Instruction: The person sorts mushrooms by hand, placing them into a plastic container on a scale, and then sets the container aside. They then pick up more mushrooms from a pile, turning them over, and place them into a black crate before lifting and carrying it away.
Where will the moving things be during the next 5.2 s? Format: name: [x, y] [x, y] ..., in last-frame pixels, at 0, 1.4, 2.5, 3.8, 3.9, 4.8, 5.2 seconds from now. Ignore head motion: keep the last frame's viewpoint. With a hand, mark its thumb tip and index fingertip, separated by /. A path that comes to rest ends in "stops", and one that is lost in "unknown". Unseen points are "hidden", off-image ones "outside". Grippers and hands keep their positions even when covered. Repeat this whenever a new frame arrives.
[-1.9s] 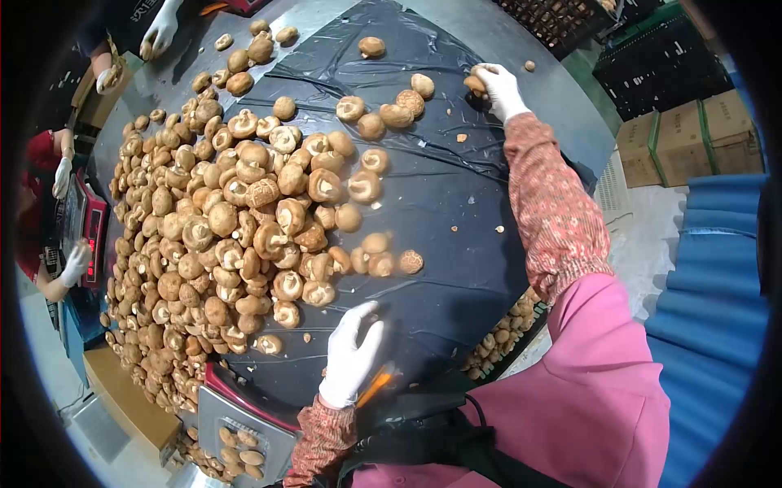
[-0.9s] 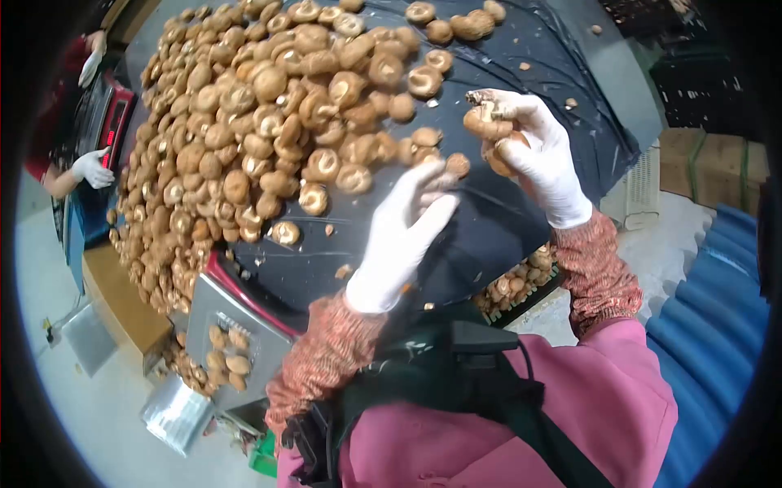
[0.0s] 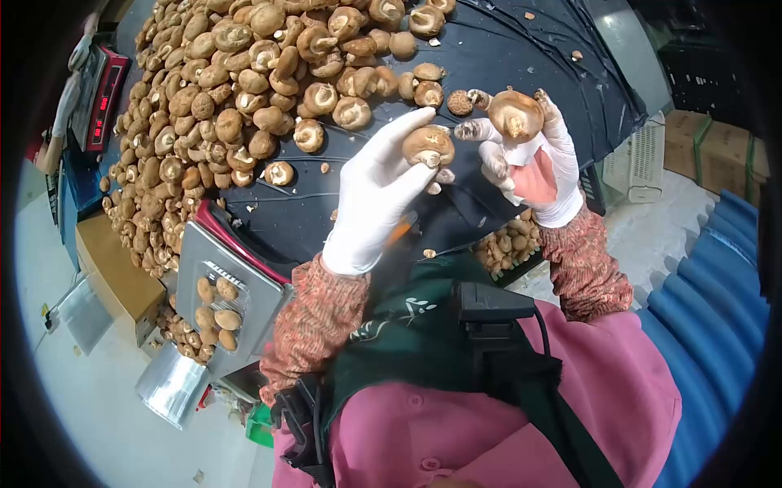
small brown mushroom: [429, 94] [429, 94] [510, 178] hidden hidden hidden hidden
small tan mushroom: hidden hidden hidden [385, 136] [361, 144] [280, 322] [222, 323]
brown mushroom: hidden hidden hidden [420, 121] [428, 113] [325, 304] [451, 277]
left hand: [436, 165]/[424, 114] [473, 212]/[478, 187] [441, 194]/[445, 177] [386, 151]/[387, 124] [363, 160]/[359, 129] [295, 341]/[261, 310] [236, 325]/[212, 327]
right hand: [539, 99]/[481, 98] [456, 101]/[462, 80] [522, 189]/[505, 164] [424, 140]/[401, 98] [422, 140]/[406, 99] [331, 344]/[319, 259] [456, 286]/[444, 263]

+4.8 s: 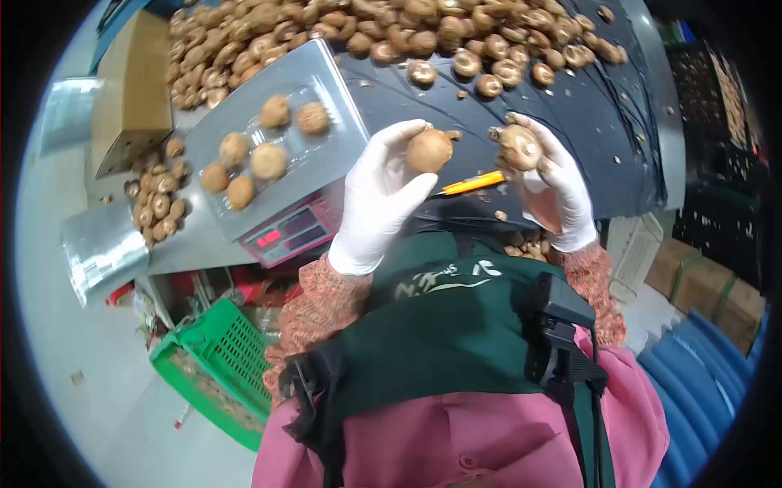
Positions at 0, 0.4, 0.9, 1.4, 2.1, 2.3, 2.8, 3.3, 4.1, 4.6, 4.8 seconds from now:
small tan mushroom: [429, 151] [278, 150] [293, 143] stops
brown mushroom: [519, 148] [544, 225] hidden hidden hidden hidden hidden hidden hidden hidden hidden
brown mushroom: [489, 85] [489, 85] [489, 85] [482, 86] [440, 140] [452, 140] [408, 137] [255, 133] hidden hidden hidden
brown mushroom: hidden hidden hidden hidden hidden hidden hidden [585, 88] [646, 138] [618, 87] hidden
left hand: [436, 180]/[422, 123] [293, 164]/[263, 144] [299, 156]/[281, 134] [316, 153]/[295, 120] [455, 163]/[435, 119] [453, 177]/[435, 121] [408, 159]/[376, 114] [266, 141]/[241, 126] [258, 137]/[236, 114] [369, 105]/[359, 64] [430, 103]/[432, 60]
right hand: [548, 166]/[512, 119] [544, 236]/[545, 210] [555, 231]/[560, 217] [491, 88]/[488, 78] [474, 138]/[454, 126] [475, 137]/[452, 124] [428, 144]/[402, 150] [488, 109]/[477, 107] [628, 139]/[644, 136] [589, 93]/[593, 86] [588, 64]/[590, 50]

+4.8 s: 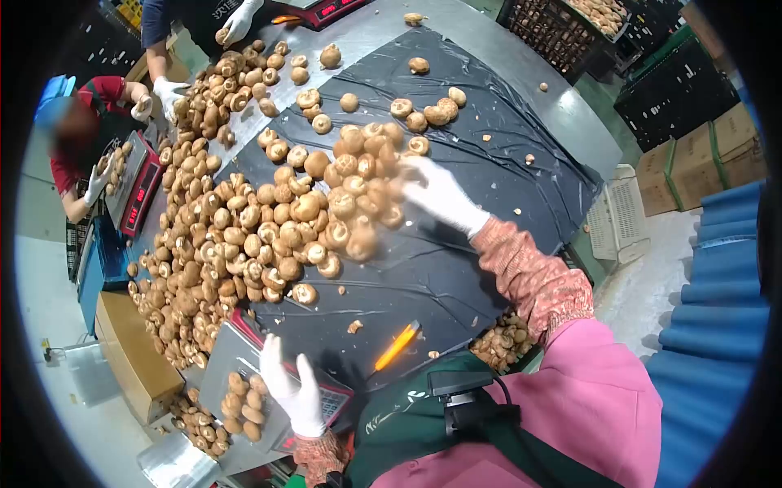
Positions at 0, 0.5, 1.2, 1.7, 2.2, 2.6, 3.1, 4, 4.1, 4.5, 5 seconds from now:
brown mushroom: hidden hidden hidden hidden [233, 400] [233, 400] [233, 400] [233, 400] [233, 400] [231, 400] [275, 417]
handful of brown mushrooms: [436, 112] [382, 108] hidden hidden hidden hidden hidden hidden hidden hidden hidden
large brown mushroom: [418, 66] [418, 66] [418, 64] [370, 110] [333, 274] [278, 360] [266, 399] [238, 373] stops
left hand: [298, 360]/[276, 339] [347, 311]/[335, 284] [354, 298]/[343, 272] [357, 301]/[346, 275] [348, 304]/[295, 265] [260, 385]/[272, 348] [277, 432]/[286, 408] [260, 426]/[243, 421] [241, 418]/[221, 413] [239, 403]/[211, 396] [285, 428]/[239, 411]
right hand: [403, 191]/[400, 166] [386, 114]/[384, 99] [413, 69]/[410, 55] [387, 107]/[363, 95] [333, 247]/[320, 261] [303, 343]/[291, 323] [276, 412]/[250, 395] [311, 335]/[298, 321] [310, 338]/[297, 324] [262, 405]/[231, 390] [273, 425]/[258, 405]

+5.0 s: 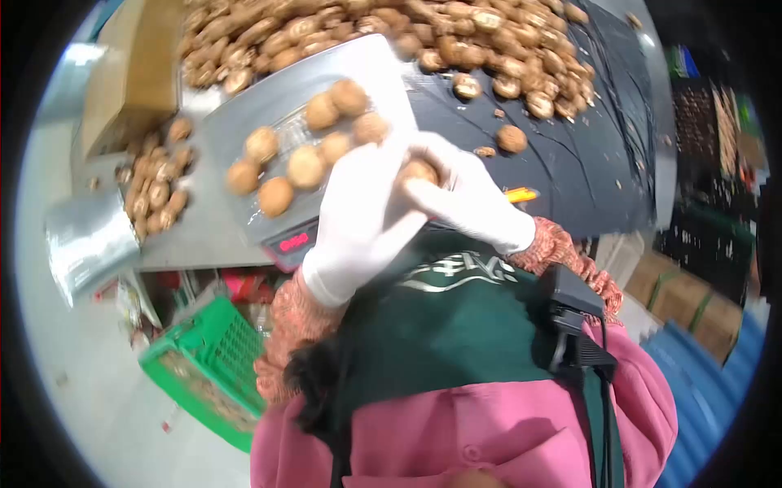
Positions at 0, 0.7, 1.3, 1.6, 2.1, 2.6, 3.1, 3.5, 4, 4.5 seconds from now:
brown mushroom: [512, 139] [507, 138] [518, 121] [450, 171] [180, 186] hidden hidden hidden hidden hidden
brown mushroom: hidden hidden hidden hidden hidden [516, 61] [521, 13] [567, 138] hidden hidden
crackle-capped mushroom: hidden hidden hidden hidden hidden hidden hidden hidden [583, 90] [564, 66]
left hand: [410, 204]/[395, 126] [456, 207]/[471, 166] [431, 208]/[439, 170] [446, 215]/[445, 144] [194, 177]/[175, 175] [185, 183]/[160, 162] [156, 179]/[126, 172] [166, 150]/[132, 122] [202, 152]/[171, 112] [282, 166]/[261, 115]
right hand: [409, 187]/[397, 144] [505, 151]/[520, 124] [559, 121]/[517, 105] [450, 183]/[434, 148] [517, 119]/[502, 114] [518, 74]/[523, 63] [543, 16]/[514, 18] [577, 148]/[564, 130] [574, 93]/[580, 87] [587, 77]/[570, 63]

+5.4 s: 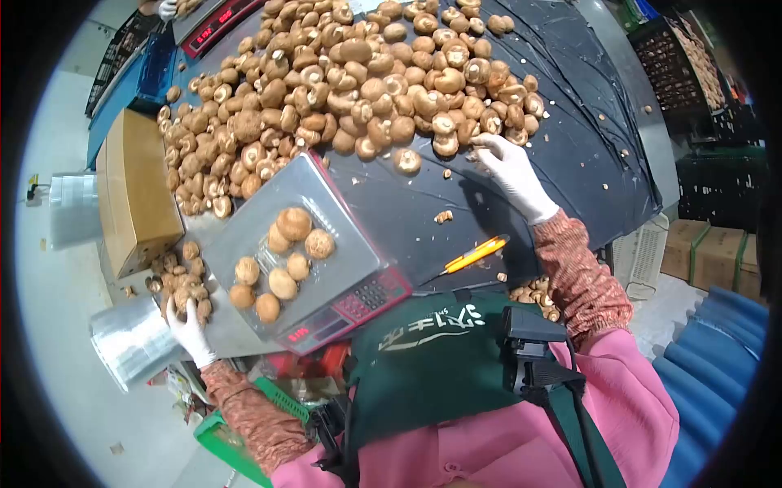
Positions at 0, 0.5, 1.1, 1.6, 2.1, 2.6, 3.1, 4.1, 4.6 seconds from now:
large tan mushroom: hidden [453, 80] [512, 92] [436, 131] [406, 244] [377, 260] [364, 263] [264, 258] [264, 258]
left hand: [187, 300]/[171, 295] [160, 300]/[160, 301] [165, 320]/[159, 324] [313, 271]/[297, 234] [407, 280]/[377, 219] [383, 296]/[348, 251] [321, 307]/[328, 298] [292, 331]/[285, 318] [274, 264]/[244, 244]
right hand: [479, 153]/[472, 144] [447, 88]/[458, 67] [512, 103]/[519, 87] [453, 145]/[449, 106] [417, 270]/[418, 225] [388, 290]/[376, 241] [368, 292]/[360, 249] [326, 177]/[322, 157] [464, 155]/[461, 141]

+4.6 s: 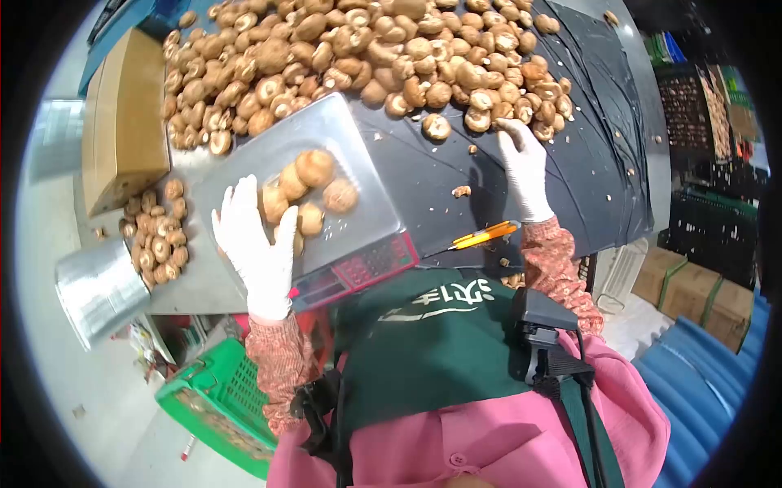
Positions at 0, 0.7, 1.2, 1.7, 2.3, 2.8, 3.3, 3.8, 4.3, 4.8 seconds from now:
clear plastic mushroom tray: [285, 210] [285, 210] [285, 210] [285, 210] [285, 210] [285, 210] [282, 216] [153, 186] [110, 108] [93, 103]
small tan mushroom: [309, 220] [309, 220] [309, 220] [309, 220] [309, 220] [309, 220] [309, 220] [156, 194] hidden hidden
large brown mushroom: [315, 167] [315, 167] [315, 167] [315, 167] [315, 167] [315, 167] [315, 167] [158, 141] hidden hidden
large tan mushroom: [272, 203] [272, 203] [272, 203] [272, 203] [272, 203] [272, 203] [272, 203] [134, 179] hidden hidden
round brown mushroom: hidden [478, 64] [476, 90] [307, 221] [257, 242] [257, 242] [257, 242] [128, 219] hidden hidden
left hand: [284, 211]/[254, 181] [269, 211]/[246, 180] [254, 253]/[220, 229] [233, 311]/[200, 302] [221, 316]/[196, 309] [230, 290]/[205, 280] [234, 259]/[227, 248] [128, 231]/[125, 221] [70, 244]/[60, 241] [97, 338]/[93, 337]
right hand: [501, 135]/[500, 121] [473, 75]/[482, 46] [516, 88]/[470, 85] [307, 256]/[300, 211] [406, 149]/[397, 134] [509, 160]/[503, 149] [358, 190]/[356, 178] [179, 160]/[186, 149] [131, 90]/[131, 86] [207, 105]/[216, 89]

